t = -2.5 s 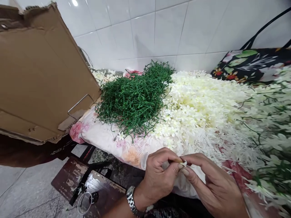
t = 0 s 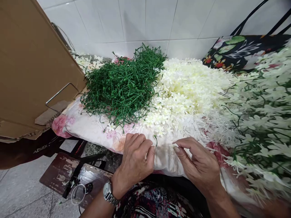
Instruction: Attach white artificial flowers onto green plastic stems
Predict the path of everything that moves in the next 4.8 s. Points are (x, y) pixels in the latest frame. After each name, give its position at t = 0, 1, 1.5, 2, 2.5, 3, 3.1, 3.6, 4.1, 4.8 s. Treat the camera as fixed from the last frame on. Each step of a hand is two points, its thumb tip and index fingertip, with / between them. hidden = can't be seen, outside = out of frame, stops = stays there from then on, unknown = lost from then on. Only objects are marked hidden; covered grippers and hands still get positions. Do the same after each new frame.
white artificial flower: (175, 145) (177, 148) (168, 155) (165, 150) (162, 146) (161, 146) (160, 146) (164, 149) stops
green plastic stem: (156, 142) (152, 145) (159, 156) (160, 150) (158, 148) (157, 146) (155, 146) (161, 149) (159, 147) (159, 145)
left hand: (151, 145)/(152, 152) (147, 147)/(153, 151) (153, 154)/(157, 159) (158, 151)/(160, 156) (157, 146)/(160, 153) (156, 146)/(157, 152) (155, 145)/(155, 151) (159, 148)/(161, 153) stops
right hand: (178, 146)/(175, 148) (179, 148)/(177, 150) (171, 155)/(170, 159) (170, 151)/(167, 154) (166, 147)/(163, 150) (164, 148)/(162, 146) (167, 150)/(165, 141) (170, 150)/(165, 151) stops

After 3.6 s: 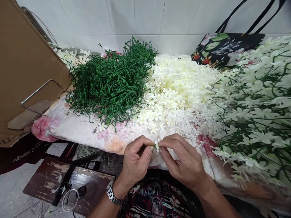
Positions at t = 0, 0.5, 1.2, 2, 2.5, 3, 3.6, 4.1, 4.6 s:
white artificial flower: (157, 147) (155, 145) (156, 147) (152, 159) (137, 159) (139, 126) (143, 122) (140, 130) (136, 134)
green plastic stem: (154, 146) (152, 145) (152, 143) (146, 159) (140, 142) (137, 131) (140, 127) (141, 134) (140, 136)
left hand: (152, 145)/(154, 150) (150, 144)/(153, 150) (150, 145)/(153, 150) (147, 157)/(149, 158) (153, 158)/(153, 162) (144, 130)/(147, 128) (147, 125)/(151, 127) (149, 130)/(153, 130) (147, 133)/(150, 132)
right hand: (162, 146)/(158, 148) (160, 146)/(158, 148) (160, 146)/(157, 149) (163, 147)/(159, 145) (157, 162)/(144, 159) (167, 135)/(162, 139) (175, 129)/(172, 132) (165, 139)/(161, 142) (168, 137)/(163, 142)

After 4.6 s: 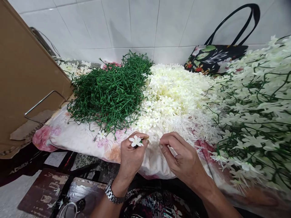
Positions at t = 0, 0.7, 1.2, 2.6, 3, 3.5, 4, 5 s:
white artificial flower: (135, 141) (132, 150) (133, 155) (132, 156) (133, 153) (137, 154) (139, 159) (146, 155)
green plastic stem: (140, 144) (138, 152) (138, 155) (138, 157) (140, 154) (144, 154) (152, 156) (150, 153)
white artificial flower: (151, 140) (151, 150) (151, 152) (150, 154) (152, 153) (161, 151) (158, 155) (155, 153)
left hand: (146, 141)/(148, 139) (153, 151)/(151, 150) (151, 153)/(152, 151) (150, 154)/(151, 153) (151, 151)/(152, 151) (150, 153)/(156, 151) (154, 156)/(160, 159) (152, 154)/(147, 167)
right hand: (166, 143)/(162, 149) (159, 152)/(157, 152) (159, 152)/(157, 155) (155, 156)/(151, 159) (155, 155)/(152, 144) (164, 149)/(162, 153) (161, 154)/(161, 159) (157, 151)/(157, 158)

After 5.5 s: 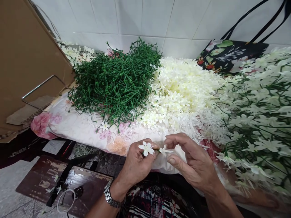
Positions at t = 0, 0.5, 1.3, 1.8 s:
white artificial flower: (146, 148) (149, 150) (153, 149) (146, 158)
green plastic stem: (156, 151) (159, 151) (150, 154) (156, 152)
left hand: (157, 151)/(158, 159) (158, 152)/(157, 163) (156, 151)/(153, 161) (155, 153)/(163, 156)
right hand: (168, 153)/(166, 142) (169, 151)/(167, 154) (165, 150)/(162, 155) (174, 157)/(173, 153)

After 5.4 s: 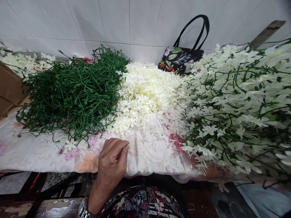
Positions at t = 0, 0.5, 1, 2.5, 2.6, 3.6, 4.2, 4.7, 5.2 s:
white artificial flower: hidden hidden hidden (135, 170) (136, 169) (134, 167) (138, 161) (141, 158) (143, 155)
left hand: (125, 145)/(131, 146) (125, 145)/(130, 147) (121, 149)/(125, 147) (136, 169)/(135, 164) (138, 169)/(135, 163) (137, 164)/(138, 165) (129, 161)/(139, 160) (78, 132)/(86, 133) (104, 153)/(110, 152)

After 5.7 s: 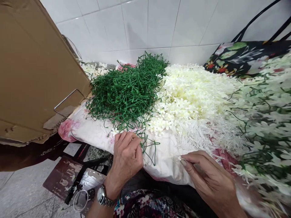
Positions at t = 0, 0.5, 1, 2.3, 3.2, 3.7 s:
white artificial flower: (180, 158) (180, 158) (168, 161) (176, 162) (177, 177) (174, 172)
green plastic stem: (144, 145) (143, 151) (156, 159) (162, 171) (161, 177) (169, 172)
left hand: (136, 144)/(144, 146) (141, 149)/(146, 148) (149, 163)/(153, 174) (150, 175)/(160, 184) (172, 167)/(167, 170) (169, 167)/(169, 176)
right hand: (185, 161)/(182, 161) (184, 160)/(181, 160) (175, 162)/(171, 163) (180, 159)/(179, 164) (182, 175)/(176, 176) (178, 171)/(178, 176)

